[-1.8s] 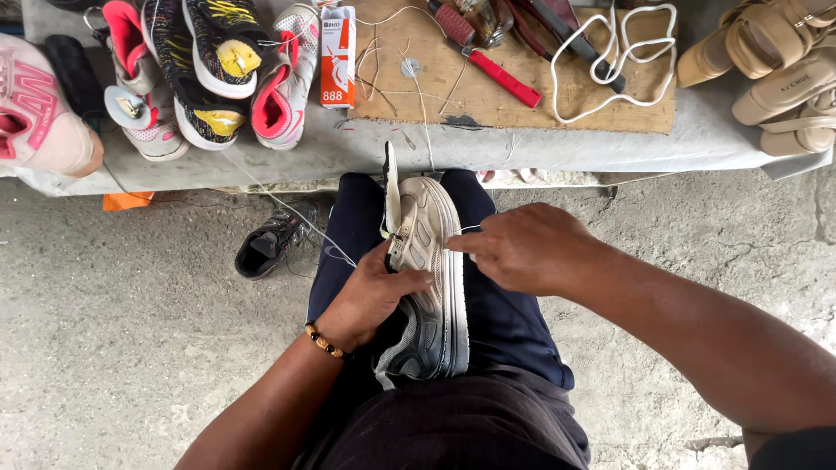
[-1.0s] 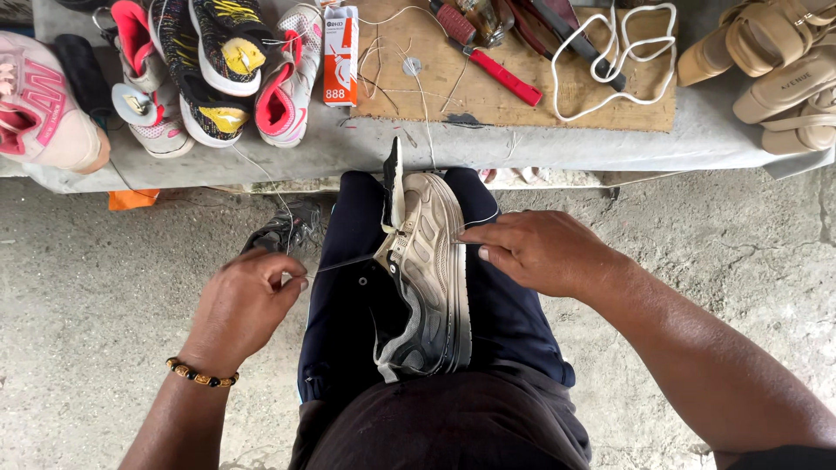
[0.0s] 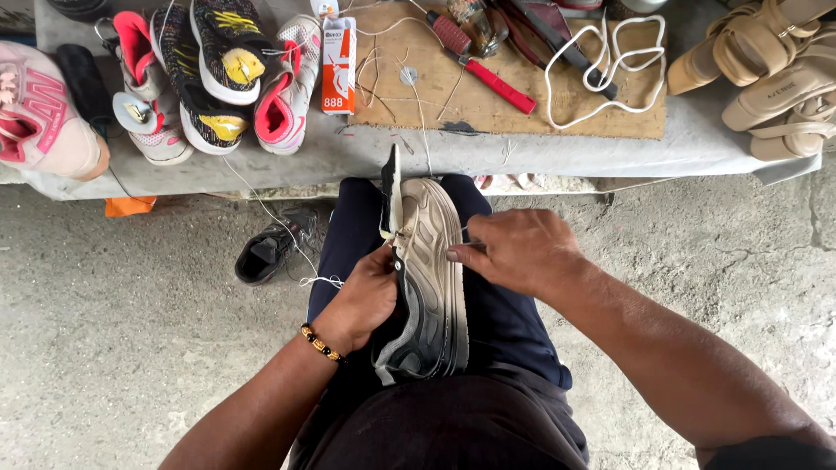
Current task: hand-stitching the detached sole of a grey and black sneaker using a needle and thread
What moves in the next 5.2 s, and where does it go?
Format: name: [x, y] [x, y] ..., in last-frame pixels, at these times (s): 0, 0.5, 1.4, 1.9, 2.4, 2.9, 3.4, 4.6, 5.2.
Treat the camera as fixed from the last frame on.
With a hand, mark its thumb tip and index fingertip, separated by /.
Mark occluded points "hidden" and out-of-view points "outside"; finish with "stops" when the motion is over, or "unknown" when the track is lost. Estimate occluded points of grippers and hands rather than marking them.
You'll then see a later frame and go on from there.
stitching awl: [489, 259] [518, 269] [475, 244] [586, 279] [473, 251] [468, 244] [526, 241] [472, 258] [461, 252]
white stitching thread: [320, 278] [326, 271] [457, 245] [517, 227] [468, 216] [380, 231] [367, 257] [329, 271] [326, 272]
left hand: [435, 252]/[433, 256] [434, 251]/[430, 252] [385, 266]/[388, 245] [364, 256]/[369, 246] [370, 262]/[386, 247] [366, 230]/[337, 236] [342, 266]/[330, 229] [436, 272]/[444, 276] [423, 255]/[429, 250]
right hand: [452, 248]/[484, 249] [513, 223]/[501, 262] [489, 244]/[475, 238] [614, 233]/[594, 233] [444, 261]/[470, 260] [444, 263]/[481, 274] [495, 240]/[496, 226] [506, 269]/[483, 258] [479, 253]/[458, 247]

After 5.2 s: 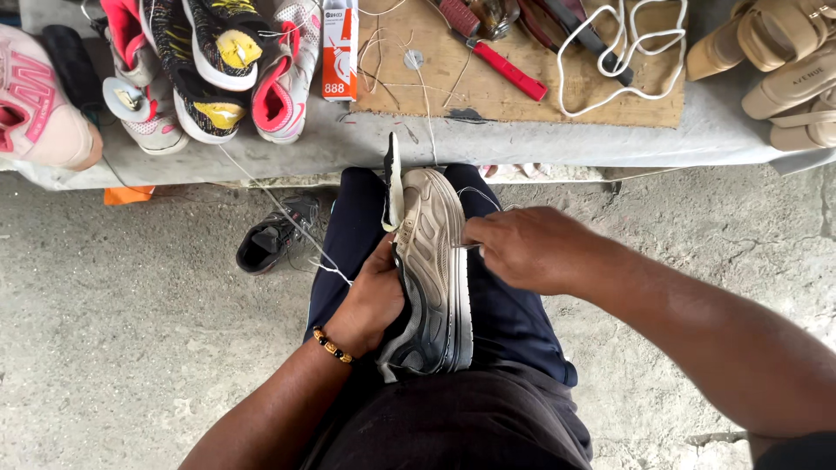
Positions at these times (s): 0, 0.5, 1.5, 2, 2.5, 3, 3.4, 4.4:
stitching awl: [468, 245] [495, 238] [481, 242] [492, 254] [569, 276] [482, 245] [473, 240] [493, 269]
white stitching thread: [329, 266] [338, 254] [369, 247] [469, 243] [503, 224] [384, 233] [379, 220] [319, 278]
left hand: [429, 249]/[435, 243] [437, 253]/[439, 252] [351, 249]/[359, 230] [385, 255]/[384, 250] [372, 260]/[371, 260] [377, 238]/[352, 230] [356, 218]/[329, 228] [396, 297]/[407, 297]
right hand: [486, 247]/[465, 240] [464, 253]/[517, 249] [496, 244]/[483, 237] [504, 263]/[489, 256] [561, 236]/[545, 212] [448, 265]/[482, 274] [451, 267]/[485, 272] [512, 272]/[483, 252]

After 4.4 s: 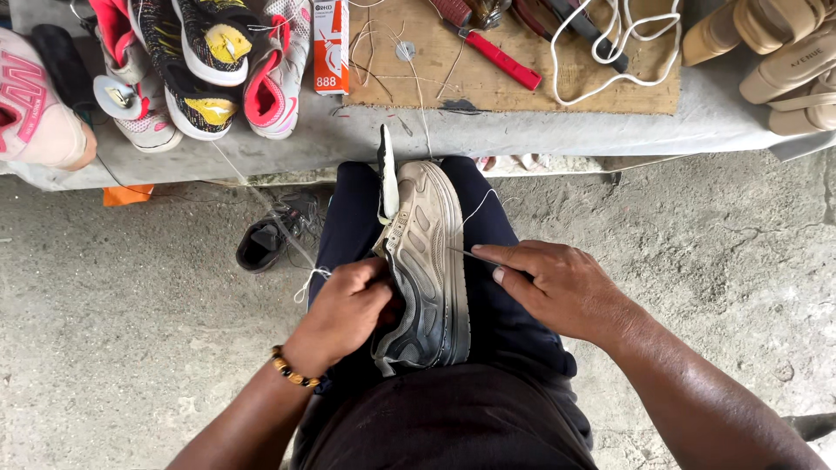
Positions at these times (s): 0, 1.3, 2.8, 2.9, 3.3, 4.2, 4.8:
stitching awl: [486, 260] [465, 250] [481, 249] [549, 282] [497, 271] [485, 258] [480, 251]
white stitching thread: [313, 274] [334, 259] [333, 242] [330, 248] [344, 247] [344, 238] [339, 237]
left hand: [391, 291]/[402, 291] [416, 283]/[423, 285] [421, 240]/[425, 244] [424, 242]/[421, 241] [276, 245]/[297, 223] [462, 288]/[484, 206] [445, 226]/[437, 230]
right hand: [505, 262]/[476, 243] [509, 260]/[477, 247] [492, 262]/[489, 285] [554, 238]/[534, 275] [491, 262]/[473, 259] [492, 263]/[477, 251] [488, 259]/[474, 246]

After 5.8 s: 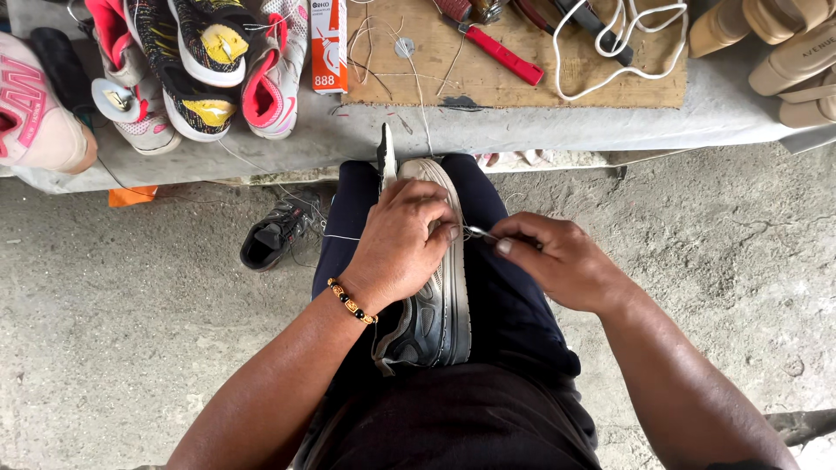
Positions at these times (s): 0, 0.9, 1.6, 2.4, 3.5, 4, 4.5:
grey and black sneaker: [438, 277] [438, 277] [438, 277] [438, 277] [425, 269] [405, 271] [423, 246]
stitching awl: [489, 236] [553, 266] [501, 244] [473, 247] [558, 225] [543, 200] hidden
white stitching thread: [340, 238] [488, 232] [366, 248] [371, 214] [459, 199] stops
red utility knife: [503, 55] [503, 55] [503, 55] [503, 55] [503, 55] [503, 55] [486, 45]
left hand: [454, 227]/[452, 226] [357, 244]/[367, 229] [350, 245]/[353, 237] [344, 210]/[317, 223] [413, 290]/[407, 301] [406, 311]/[385, 257] [395, 226]/[386, 228]
right hand: [504, 244]/[488, 236] [539, 229]/[518, 216] [479, 263]/[472, 217] [444, 259]/[482, 269] [556, 244]/[535, 236] [543, 218]/[520, 219] [507, 70]/[503, 50]

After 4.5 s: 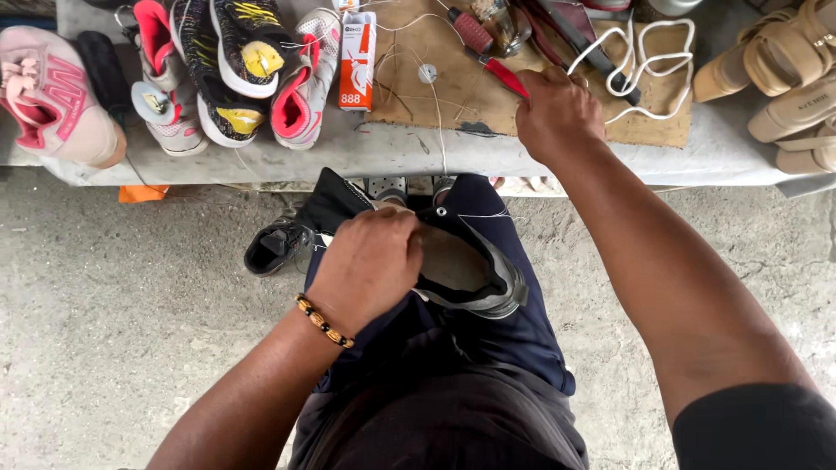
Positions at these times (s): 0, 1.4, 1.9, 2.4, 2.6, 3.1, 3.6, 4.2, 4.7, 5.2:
grey and black sneaker: [444, 261] [437, 256] [436, 257] [435, 257] [436, 258] [436, 259] [429, 260] [426, 276] [434, 260] [419, 271]
stitching awl: hidden [453, 252] [455, 253] [455, 254] [454, 254] [453, 256] [458, 260] [561, 278] [542, 289] [540, 291]
white stitching thread: [481, 215] [474, 216] [474, 218] [473, 217] [471, 219] stops
red utility knife: [507, 78] hidden hidden hidden hidden hidden hidden [520, 256] [524, 283] [498, 264]
left hand: [411, 241]/[402, 243] [412, 230]/[412, 236] [409, 232]/[414, 236] [410, 232]/[413, 235] [411, 233]/[412, 235] [410, 233]/[411, 234] [390, 200]/[395, 198] [435, 238]/[425, 216] [428, 264]/[415, 210] [437, 223]/[442, 222]
right hand: [525, 102]/[522, 84] [475, 247]/[471, 232] [477, 250]/[471, 235] [477, 250]/[474, 241] [475, 250]/[475, 243] [475, 252]/[476, 246] [482, 265]/[478, 245] [538, 277]/[534, 260] [526, 286]/[518, 271] [521, 282]/[516, 255]

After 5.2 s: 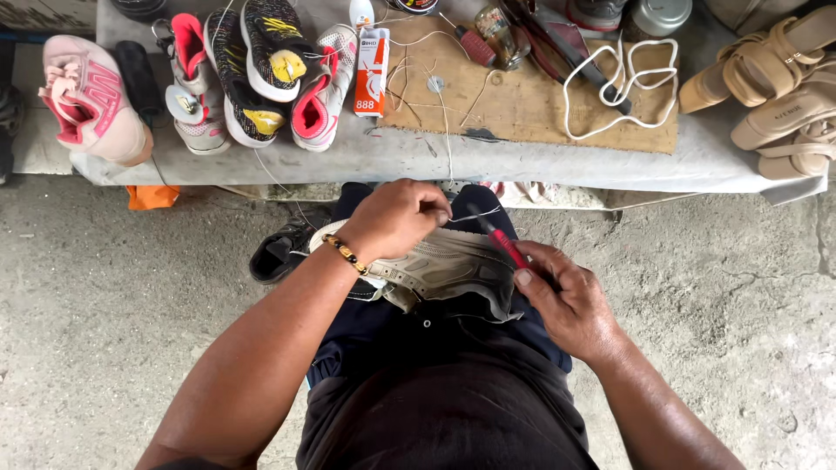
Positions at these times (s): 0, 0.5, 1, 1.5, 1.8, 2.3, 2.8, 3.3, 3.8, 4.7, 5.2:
grey and black sneaker: [425, 268] [425, 268] [425, 268] [425, 268] [425, 268] [425, 268] [425, 268] [425, 268] [422, 254] [443, 226] [468, 188]
stitching awl: [542, 274] [509, 287] [507, 286] [508, 282] [508, 278] [560, 214] [544, 166] [531, 125] [519, 88] stops
white stitching thread: [473, 215] [439, 238] [439, 239] [438, 240] [434, 238] [423, 206] [449, 186] [449, 182] [432, 193] hidden hidden
red utility knife: [504, 244] [475, 270] [475, 269] [478, 269] [478, 267] [527, 198] [480, 95] [485, 101] stops
left hand: [444, 216]/[448, 216] [447, 216]/[451, 220] [448, 219]/[452, 223] [446, 218]/[450, 221] [444, 213]/[451, 214] [432, 180]/[439, 177] [435, 177]/[445, 178] [435, 180]/[442, 179] [430, 172]/[436, 174] [407, 213]/[350, 186] [402, 278]/[402, 279]
right hand: [524, 270]/[518, 246] [485, 286]/[476, 259] [488, 282]/[476, 259] [492, 277]/[476, 257] [492, 275]/[477, 256] [540, 225]/[535, 198] [494, 109]/[500, 89] [490, 89]/[492, 63] [459, 279]/[459, 221] [522, 239]/[519, 217] [539, 228]/[529, 222]

